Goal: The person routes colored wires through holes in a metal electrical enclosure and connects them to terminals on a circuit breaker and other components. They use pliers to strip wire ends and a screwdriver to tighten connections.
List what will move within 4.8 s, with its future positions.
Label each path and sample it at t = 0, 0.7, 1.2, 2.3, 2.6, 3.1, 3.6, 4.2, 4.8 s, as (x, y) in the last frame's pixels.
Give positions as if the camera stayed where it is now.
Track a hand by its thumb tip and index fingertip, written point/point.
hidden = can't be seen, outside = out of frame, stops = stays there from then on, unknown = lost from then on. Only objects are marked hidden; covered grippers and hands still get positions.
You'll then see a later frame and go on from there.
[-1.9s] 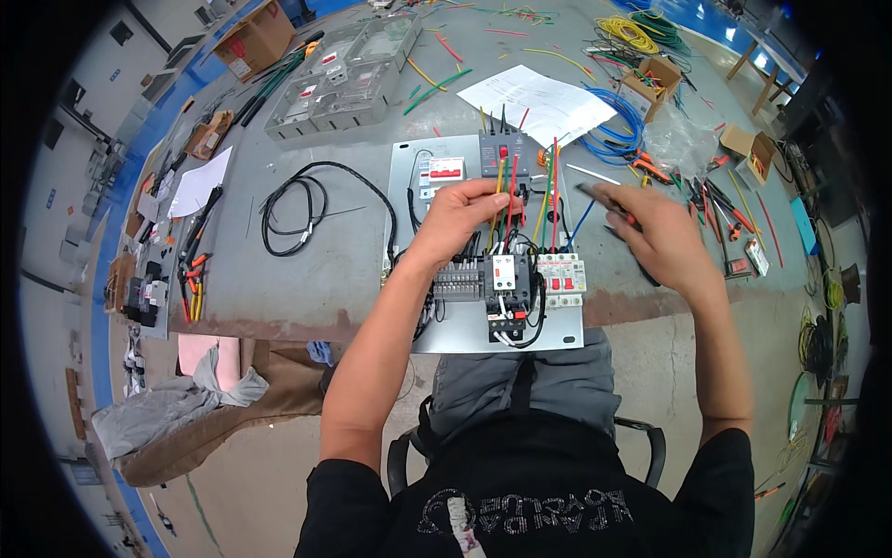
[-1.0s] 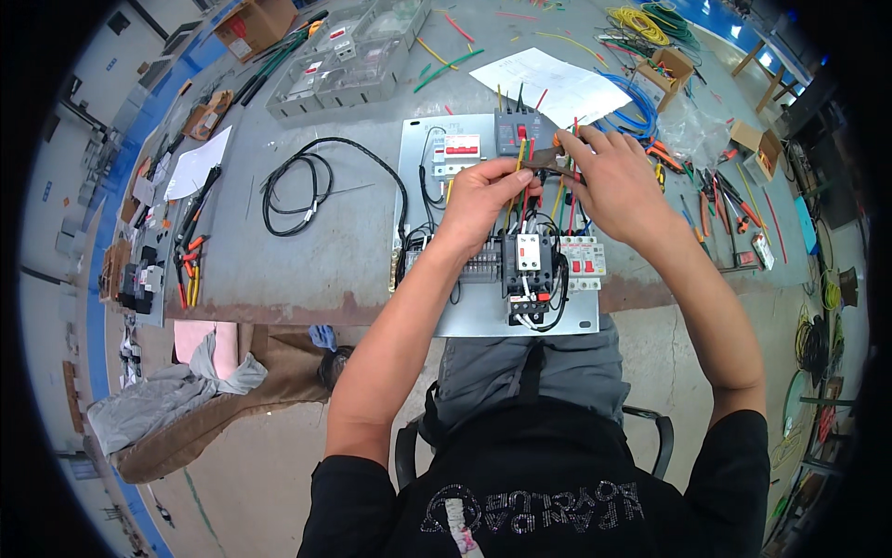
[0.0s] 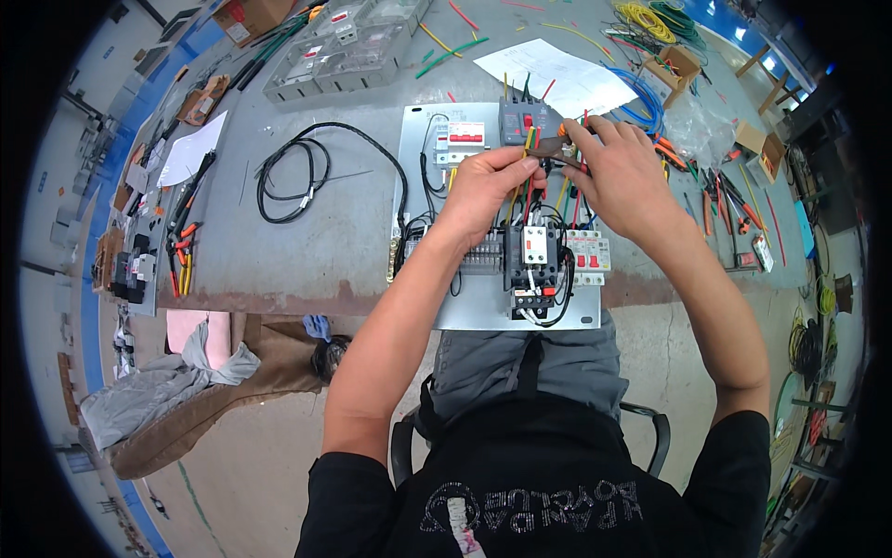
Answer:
dark cutting pliers: (562, 149) (563, 152) (566, 142) (669, 149) (653, 188) (658, 185) (656, 188) (659, 191) (609, 140)
bunch of yellow, green and red wires: (528, 167) (525, 167) (523, 166) (524, 180) (519, 179) (519, 179) (508, 182) (516, 168) (526, 153)
short red wire: (578, 198) (578, 198) (578, 198) (578, 198) (578, 198) (578, 198) (578, 198) (578, 198) (579, 174)
short green wire: (567, 199) (567, 199) (567, 199) (567, 199) (567, 199) (567, 199) (567, 199) (567, 199) (571, 173)
short yellow wire: (562, 193) (562, 193) (562, 193) (562, 193) (562, 193) (562, 193) (562, 193) (562, 193) (574, 165)
left hand: (533, 161)/(542, 161) (532, 160)/(543, 166) (531, 152)/(540, 160) (533, 163)/(536, 147) (524, 167)/(527, 152) (518, 173)/(523, 155) (509, 185)/(515, 174) (566, 180)/(556, 145) (584, 192)/(587, 184)
right hand: (576, 167)/(574, 122) (580, 167)/(585, 137) (582, 153)/(574, 130) (647, 137)/(648, 152) (636, 185)/(634, 190) (642, 189)/(636, 192) (641, 193)/(636, 195) (637, 203)/(635, 204) (591, 164)/(597, 167)

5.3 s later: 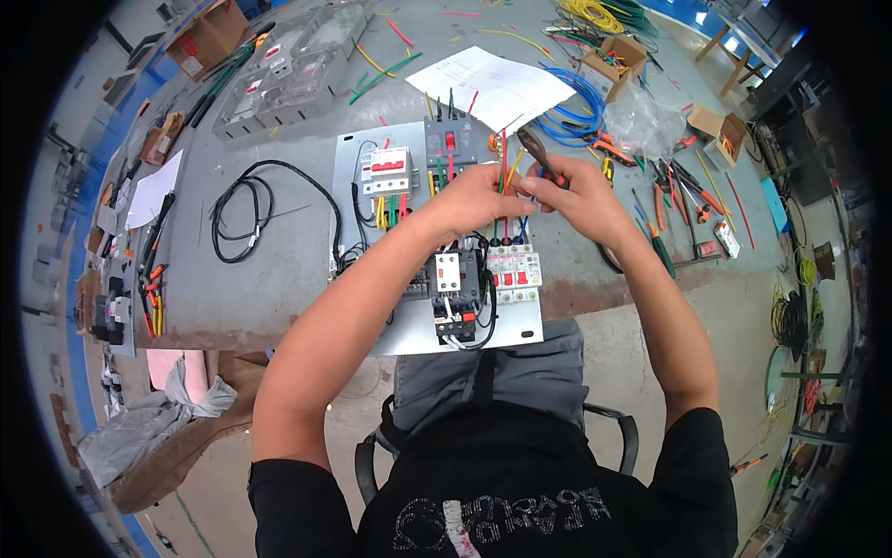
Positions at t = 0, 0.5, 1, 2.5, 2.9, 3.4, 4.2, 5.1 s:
dark cutting pliers: (541, 158) (575, 166) (557, 179) (556, 174) (556, 175) (581, 184) (556, 179) (560, 174)
short red wire: (505, 186) (506, 185) (504, 187) (506, 185) (503, 187) (504, 190) (522, 193) (517, 183)
left hand: (531, 205)/(532, 196) (529, 197)/(524, 203) (529, 195)/(523, 208) (530, 195)/(530, 198) (529, 197)/(527, 207) (502, 203)/(502, 196) (517, 211)/(514, 204) (528, 203)/(521, 209)
right hand: (524, 182)/(534, 186) (563, 186)/(569, 177) (569, 182)/(557, 151) (567, 180)/(560, 153) (565, 176)/(570, 164) (567, 191)/(579, 189) (524, 203)/(534, 204) (561, 178)/(544, 148)

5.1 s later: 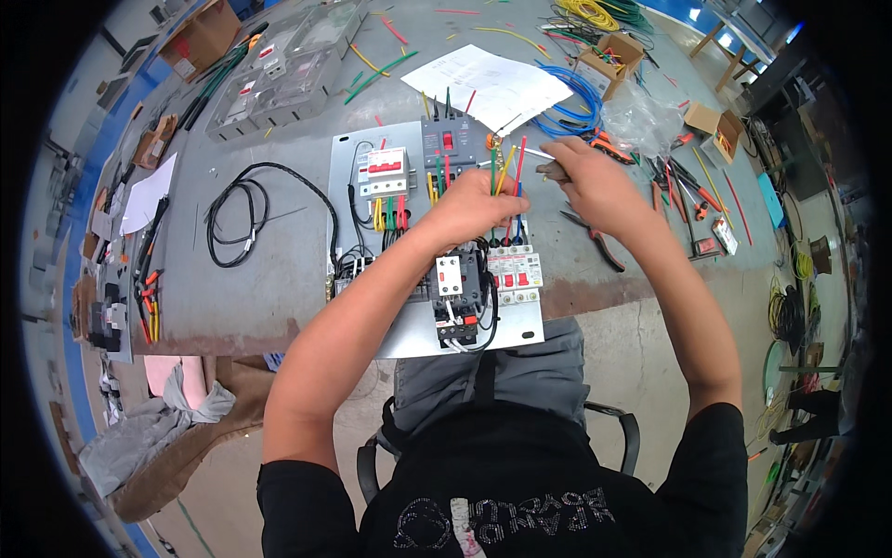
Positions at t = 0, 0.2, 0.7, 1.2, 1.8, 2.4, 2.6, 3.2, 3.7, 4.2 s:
dark cutting pliers: (560, 174) (543, 171) (543, 170) (540, 169) (579, 169) (545, 169) (537, 169) (535, 171) (570, 145) (539, 163)
short red wire: (517, 184) (519, 184) (520, 184) (513, 208) stops
short green wire: (493, 186) (495, 187) (495, 188) (492, 190) (496, 187) (508, 188) (505, 189) (503, 190) (496, 212) (497, 216)
short yellow wire: (503, 174) (505, 176) (506, 177) (500, 178) (490, 179) (483, 181) (482, 182) (482, 184) (489, 184) (492, 186)
left hand: (529, 203)/(522, 210) (529, 204)/(520, 213) (530, 205)/(520, 215) (526, 209)/(519, 211) (497, 198)/(489, 199) (510, 198)/(509, 201) (511, 201)/(512, 203) (511, 200)/(515, 207) (502, 205)/(511, 194) (495, 199)/(510, 198)
right hand: (561, 178)/(544, 148) (551, 174)/(535, 146) (554, 165)/(537, 140) (540, 167)/(553, 165) (568, 180)/(568, 177) (558, 178)/(539, 152) (552, 175)/(526, 146) (543, 167)/(534, 150) (552, 159)/(563, 163) (544, 165)/(524, 143)

